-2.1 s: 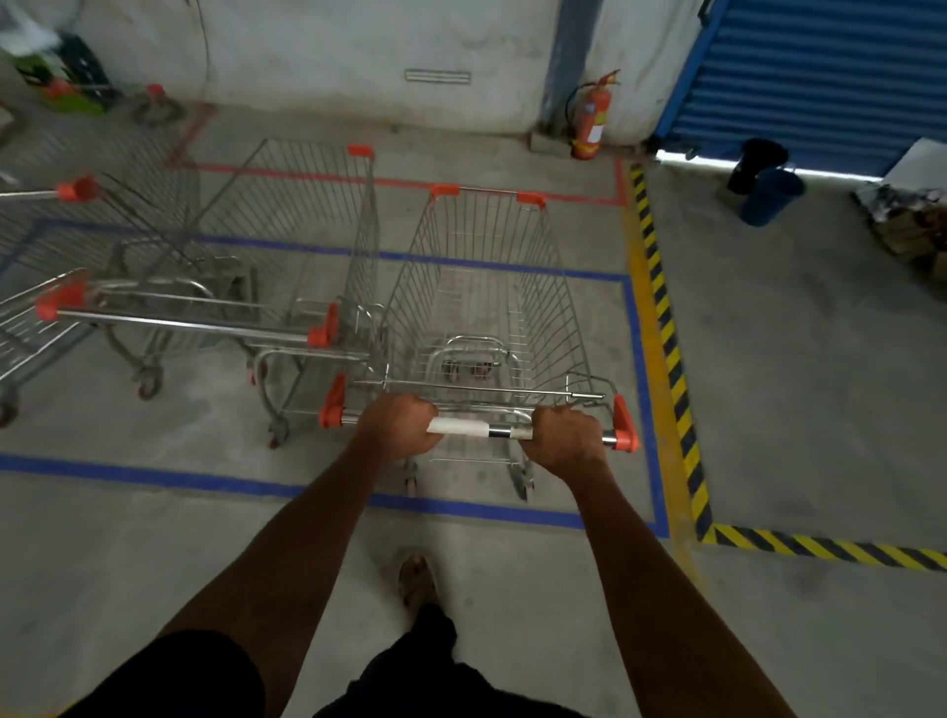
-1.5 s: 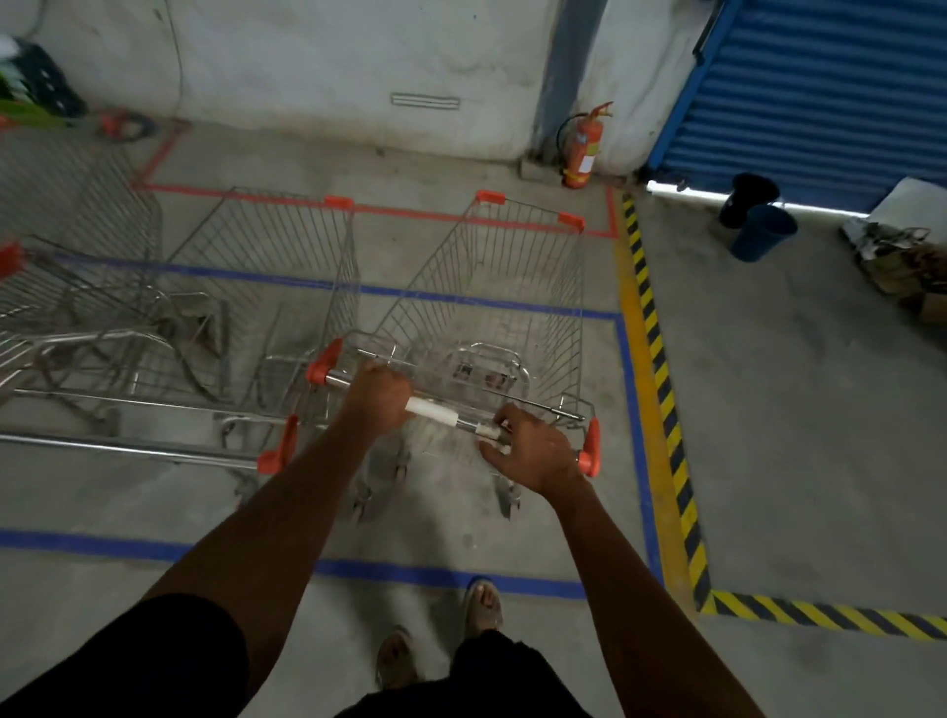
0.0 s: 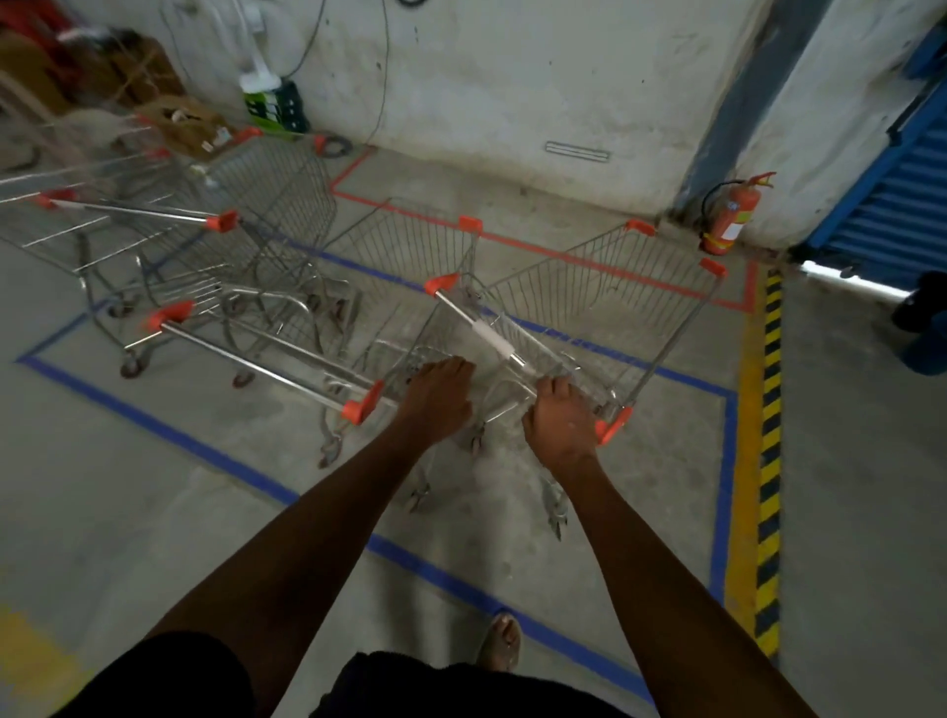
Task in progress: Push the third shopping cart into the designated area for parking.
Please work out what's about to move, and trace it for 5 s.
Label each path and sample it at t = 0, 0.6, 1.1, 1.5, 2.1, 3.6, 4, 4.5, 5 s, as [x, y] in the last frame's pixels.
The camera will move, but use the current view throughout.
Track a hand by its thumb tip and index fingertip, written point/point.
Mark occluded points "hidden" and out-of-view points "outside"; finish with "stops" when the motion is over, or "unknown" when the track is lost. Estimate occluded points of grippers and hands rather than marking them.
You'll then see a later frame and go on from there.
left hand: [466, 406]/[468, 374] [144, 613]/[134, 583] outside outside outside outside outside outside outside
right hand: [534, 417]/[545, 395] [223, 566]/[226, 554] outside outside outside outside outside outside outside

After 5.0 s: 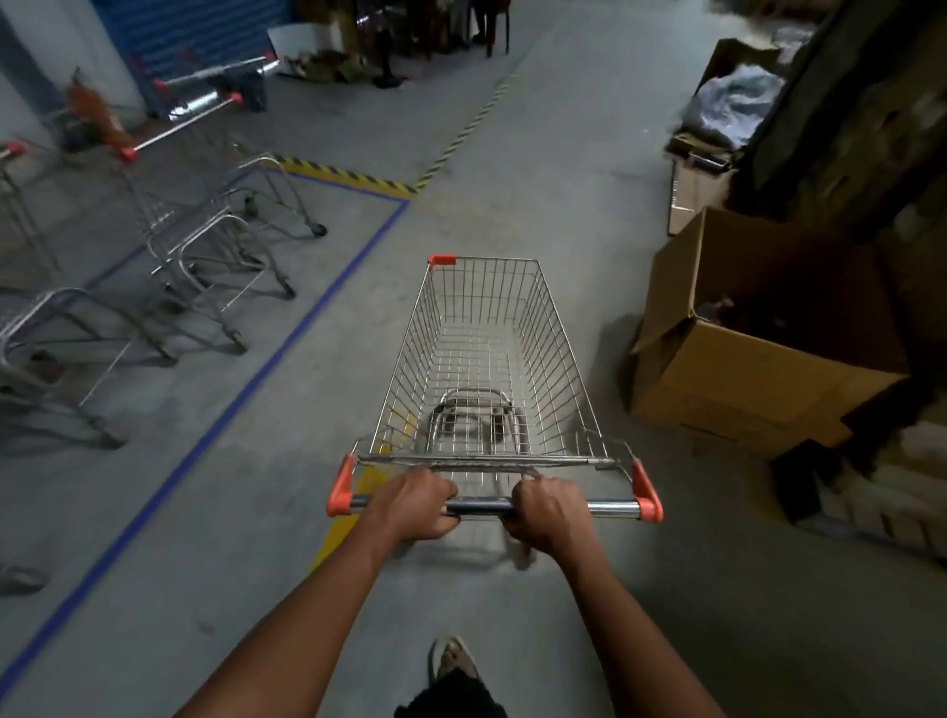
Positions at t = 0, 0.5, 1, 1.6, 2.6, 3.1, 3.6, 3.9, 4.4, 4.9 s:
wire shopping cart with white handle label and one orange front corner: [485, 378] [471, 313] [453, 242] [422, 171] [395, 96] [366, 68] [341, 50] [335, 40] [325, 31] [326, 33]
left hand: [452, 515]/[442, 506] [474, 400]/[466, 396] [473, 291]/[464, 292] [428, 201]/[420, 205] [412, 109]/[407, 115] [397, 74]/[394, 76] [375, 61]/[371, 67] [361, 57]/[355, 62] [351, 52]/[343, 51] [351, 45]/[337, 55]
right hand: [506, 505]/[527, 506] [515, 391]/[530, 391] [502, 282]/[514, 282] [453, 193]/[463, 196] [432, 105]/[438, 105] [411, 72]/[416, 73] [393, 60]/[394, 55] [378, 52]/[382, 48] [372, 52]/[370, 47] [374, 43]/[377, 45]

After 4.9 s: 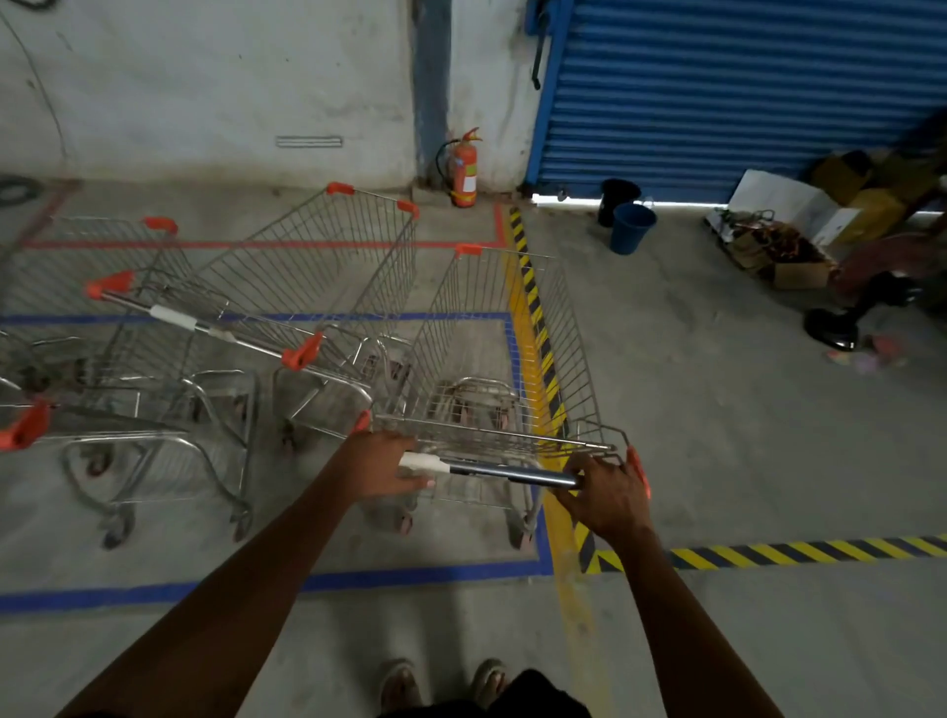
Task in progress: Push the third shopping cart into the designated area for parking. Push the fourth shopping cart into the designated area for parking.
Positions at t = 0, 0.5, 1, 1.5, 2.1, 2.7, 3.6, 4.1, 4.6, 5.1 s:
wire shopping cart with white handle label and two orange front corners: [296, 289] [296, 289] [296, 289] [296, 289] [296, 289] [296, 289] [296, 289] [296, 289] [304, 292] [327, 303]
wire shopping cart with white handle label and one orange front corner: [496, 370] [494, 370] [501, 397] [514, 402] [501, 393] [499, 399] [508, 400] stops
left hand: [434, 479]/[413, 452] [452, 498]/[425, 492] [452, 542]/[427, 536] [480, 553]/[444, 552] [451, 538]/[423, 529] [450, 559]/[423, 550] [343, 514]/[337, 500] [199, 416]/[202, 403] [148, 353]/[151, 309] [169, 341]/[178, 324]
right hand: [554, 485]/[578, 480] [596, 487]/[611, 486] [620, 534]/[630, 524] [636, 549]/[647, 542] [607, 540]/[618, 534] [615, 548]/[624, 542] [412, 497]/[439, 490] [274, 388]/[279, 381] [209, 352]/[222, 326] [223, 349]/[254, 351]

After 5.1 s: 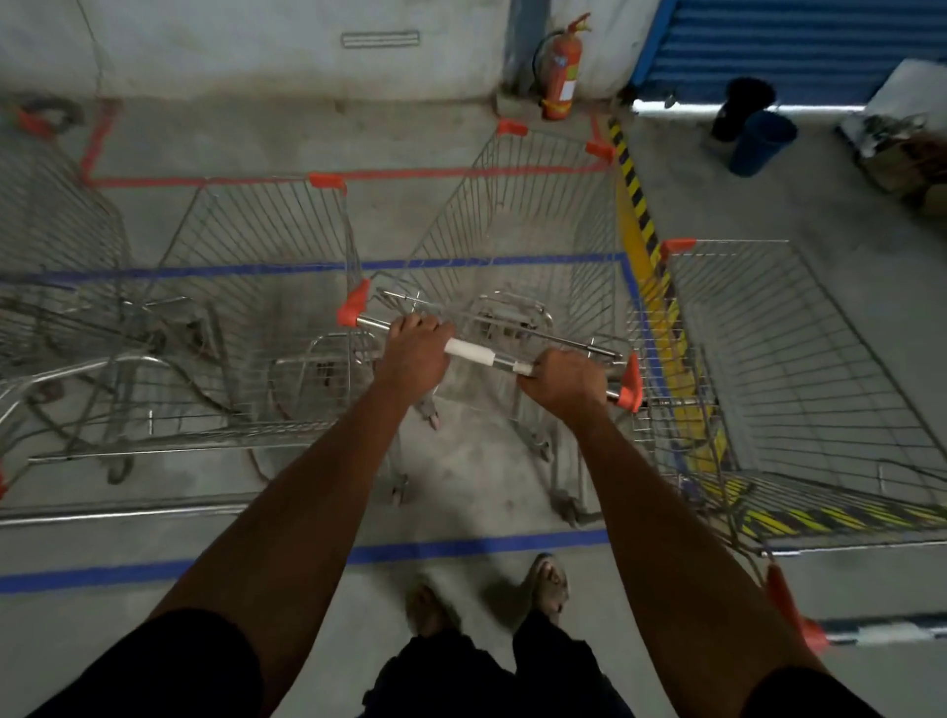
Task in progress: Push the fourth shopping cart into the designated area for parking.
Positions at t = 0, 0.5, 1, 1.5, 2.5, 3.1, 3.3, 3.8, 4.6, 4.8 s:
wire shopping cart with white handle label and two orange front corners: [515, 274] [512, 309] [474, 317] [469, 318] [452, 323] [457, 349] [464, 358] [473, 379] [509, 400] [508, 407]
left hand: [444, 359]/[447, 336] [470, 422]/[455, 403] [456, 464]/[437, 443] [443, 471]/[424, 452] [422, 474]/[403, 461] [443, 536]/[422, 520] [440, 559]/[416, 542] [446, 600]/[422, 589] [503, 644]/[477, 627] [507, 658]/[481, 646]
right hand: [519, 371]/[546, 370] [550, 432]/[582, 432] [546, 453]/[564, 443] [535, 462]/[553, 457] [514, 467]/[530, 459] [533, 526]/[556, 513] [531, 548]/[556, 533] [542, 584]/[573, 575] [603, 639]/[636, 623] [607, 644]/[640, 629]

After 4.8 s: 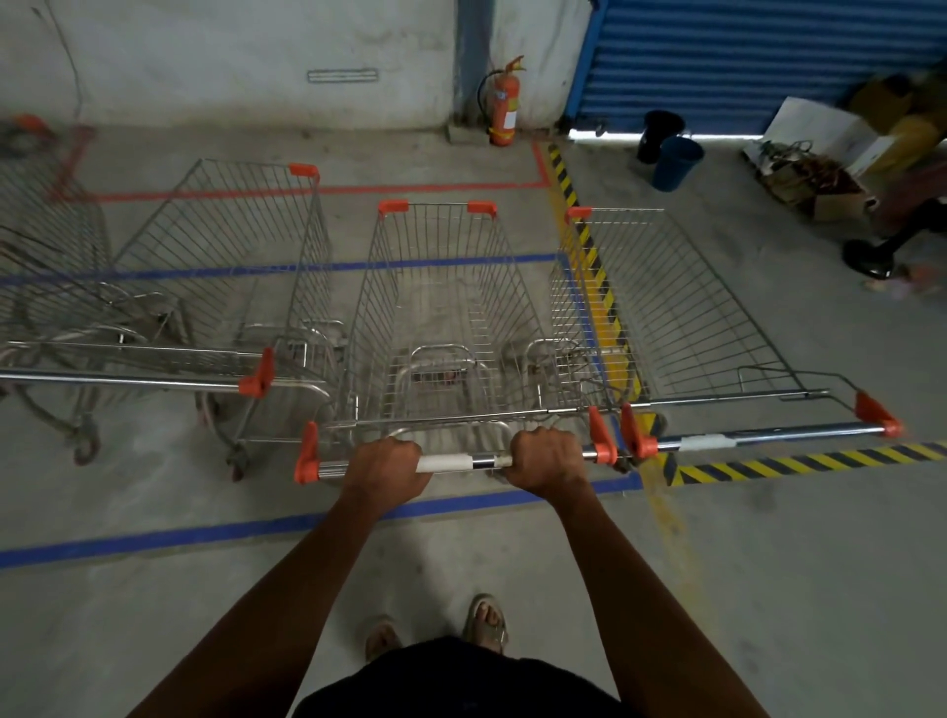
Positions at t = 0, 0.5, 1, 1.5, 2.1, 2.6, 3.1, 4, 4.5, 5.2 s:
wire shopping cart with white handle label and two orange front corners: [444, 343] [442, 344] [444, 343] [449, 343] [491, 338] stops
wire shopping cart with plain handle and one orange front corner: [215, 281] [215, 281] [215, 281] [215, 281] [215, 281] [205, 287] [227, 295] [240, 336] [233, 341] [242, 346]
left hand: [422, 476]/[402, 469] [432, 477]/[413, 469] [435, 484]/[419, 475] [422, 495]/[408, 463] [126, 492]/[127, 468] [67, 415]/[72, 367] [80, 396]/[72, 389] [90, 476]/[85, 464] [72, 495]/[73, 483] [72, 511]/[73, 496]
right hand: [500, 463]/[526, 454] [513, 463]/[531, 453] [514, 467]/[534, 457] [485, 475]/[513, 455] [218, 467]/[226, 448] [132, 406]/[145, 368] [130, 395]/[164, 390] [159, 468]/[191, 459] [147, 486]/[173, 477] [152, 499]/[181, 492]

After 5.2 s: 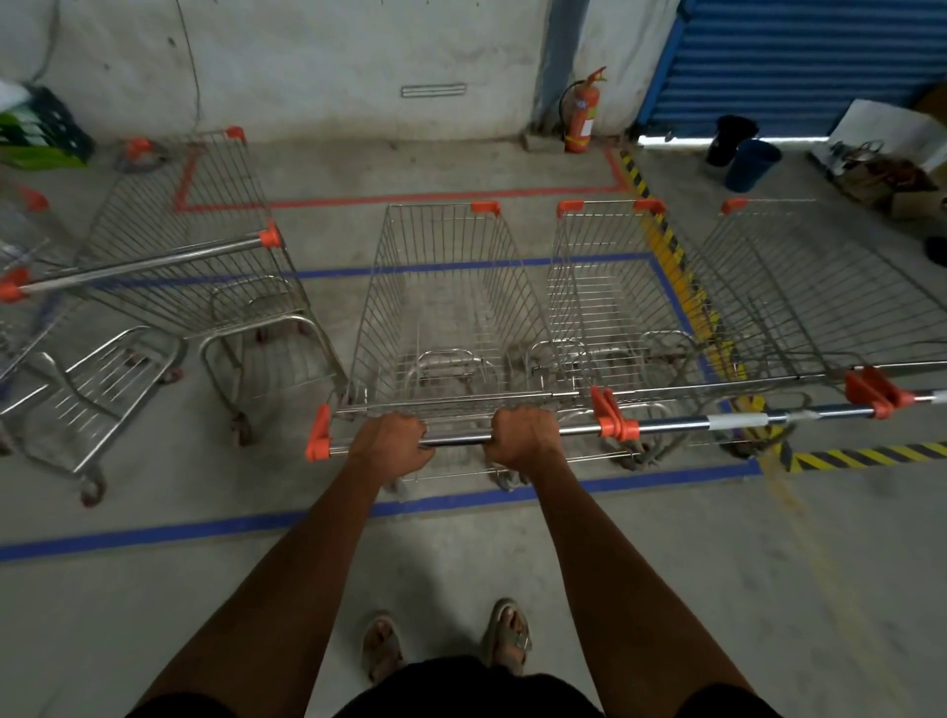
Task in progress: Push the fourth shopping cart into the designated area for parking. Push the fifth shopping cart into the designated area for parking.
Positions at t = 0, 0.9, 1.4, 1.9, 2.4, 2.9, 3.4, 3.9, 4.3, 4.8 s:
wire shopping cart with plain handle and one orange front corner: [448, 326] [447, 328] [476, 327] stops
wire shopping cart with plain handle and two orange front corners: [170, 237] [170, 237] [170, 237] [170, 237] [188, 227] [198, 237] [217, 269] [242, 298] [249, 323] [251, 332]
left hand: [432, 446]/[416, 436] [418, 435]/[397, 417] [244, 428]/[238, 420] [125, 378]/[121, 364] [100, 294]/[81, 249] [104, 293]/[108, 281] [91, 337]/[94, 330] [108, 393]/[101, 385] [119, 439]/[106, 435] [113, 454]/[100, 450]
right hand: [490, 438]/[506, 433] [436, 422]/[467, 414] [324, 399]/[349, 407] [202, 360]/[220, 356] [187, 276]/[185, 245] [174, 273]/[189, 266] [154, 332]/[178, 329] [164, 386]/[195, 388] [191, 438]/[223, 430] [185, 451]/[215, 446]

